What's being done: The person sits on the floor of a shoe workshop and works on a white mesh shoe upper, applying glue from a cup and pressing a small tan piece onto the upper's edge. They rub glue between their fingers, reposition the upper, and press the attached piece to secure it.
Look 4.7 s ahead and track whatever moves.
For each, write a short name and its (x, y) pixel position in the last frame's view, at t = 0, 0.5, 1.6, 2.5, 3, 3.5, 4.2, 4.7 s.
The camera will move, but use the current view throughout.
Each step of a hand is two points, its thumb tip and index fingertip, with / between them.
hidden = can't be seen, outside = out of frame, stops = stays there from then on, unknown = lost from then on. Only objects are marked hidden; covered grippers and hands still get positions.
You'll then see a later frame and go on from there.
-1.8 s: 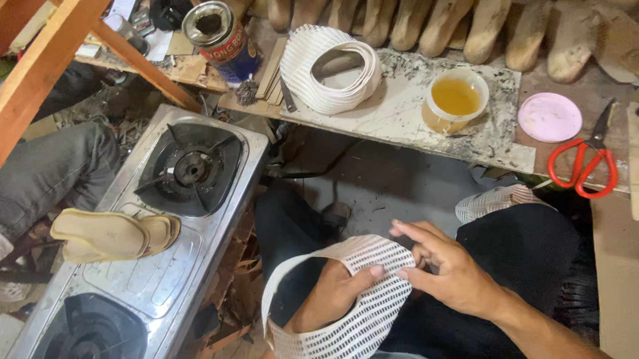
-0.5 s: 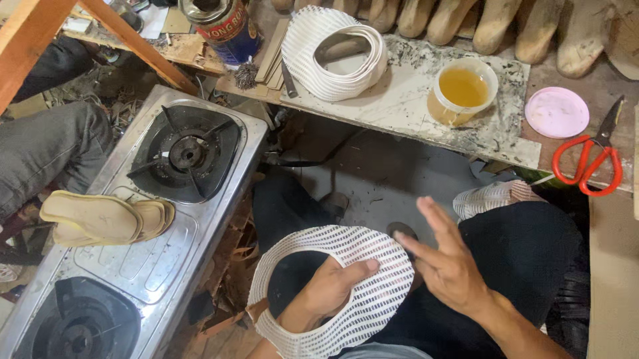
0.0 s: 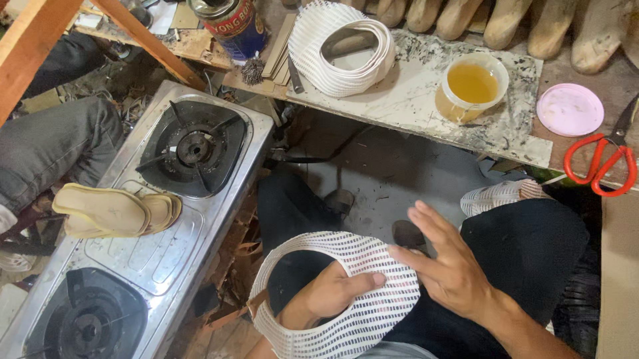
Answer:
white mesh shoe upper with tan tab: (344, 294) (340, 291) (331, 275) (346, 259) (351, 264) (339, 265) (346, 265) (347, 271)
left hand: (380, 278)/(395, 271) (377, 278)/(392, 271) (322, 232)/(336, 230) (352, 236)/(370, 228) (372, 261)/(393, 256) (348, 241)/(365, 254) (361, 243)/(379, 241) (365, 257)/(373, 229)
right hand: (416, 258)/(396, 246) (418, 262)/(397, 248) (426, 218)/(423, 194) (421, 213)/(416, 189) (415, 231)/(394, 214) (449, 134)/(458, 105) (406, 244)/(396, 215) (413, 252)/(394, 240)

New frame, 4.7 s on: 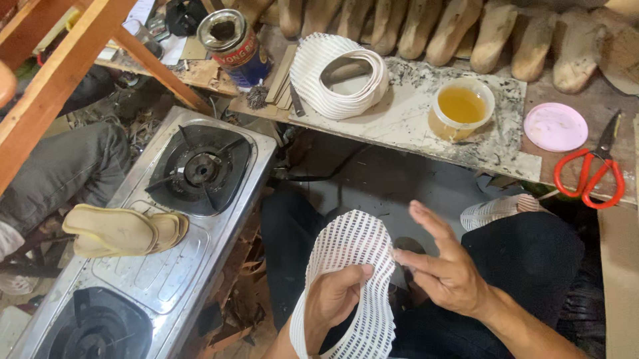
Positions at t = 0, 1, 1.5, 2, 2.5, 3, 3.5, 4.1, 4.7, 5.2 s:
white mesh shoe upper with tan tab: (349, 284) (350, 278) (339, 277) (354, 275) (351, 281) (358, 279) (348, 276) (348, 270) (343, 279) (347, 264)
left hand: (366, 270)/(373, 242) (365, 258)/(374, 264) (353, 251)/(358, 258) (373, 252)/(383, 248) (371, 257)/(380, 252) (377, 257)/(387, 263) (374, 259)/(382, 265) (359, 249)/(359, 242) (362, 255)/(369, 261) (368, 242)/(378, 243)
right hand: (412, 264)/(394, 253) (403, 234)/(402, 195) (450, 130)/(462, 113) (400, 280)/(387, 249) (412, 266)/(394, 255) (402, 284)/(398, 253) (410, 276)/(392, 264) (447, 212)/(441, 191) (449, 144)/(463, 140) (406, 287)/(390, 268)

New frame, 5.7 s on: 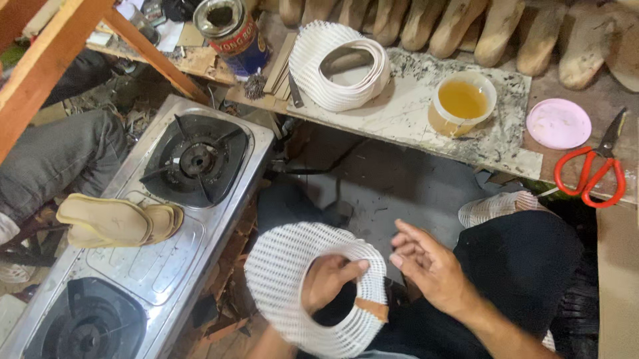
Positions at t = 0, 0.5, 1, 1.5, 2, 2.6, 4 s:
white mesh shoe upper with tan tab: (312, 284) (306, 253) (316, 241) (358, 261) (332, 251) (342, 268) (326, 249)
left hand: (364, 261)/(366, 259) (340, 258)/(351, 256) (348, 246)/(361, 244) (363, 252)/(372, 242) (359, 248)/(373, 250) (362, 253)/(373, 249) (381, 246)/(383, 239)
right hand: (398, 259)/(400, 222) (444, 127)/(457, 100) (411, 238)/(405, 216) (395, 273)/(379, 248) (397, 281)/(375, 268) (400, 275)/(380, 274) (389, 299)/(422, 254)

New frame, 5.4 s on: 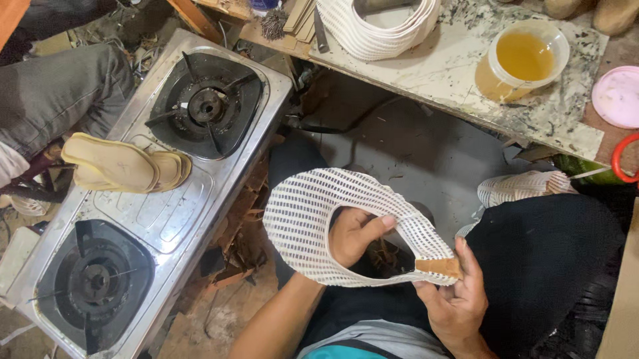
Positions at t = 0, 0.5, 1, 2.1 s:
white mesh shoe upper with tan tab: (344, 227) (350, 212) (339, 236) (340, 224)
left hand: (391, 220)/(401, 218) (387, 212)/(399, 216) (388, 218)/(395, 208) (376, 206)/(379, 202)
right hand: (421, 280)/(457, 242) (413, 268)/(444, 232) (409, 278)/(447, 242) (404, 263)/(433, 224)

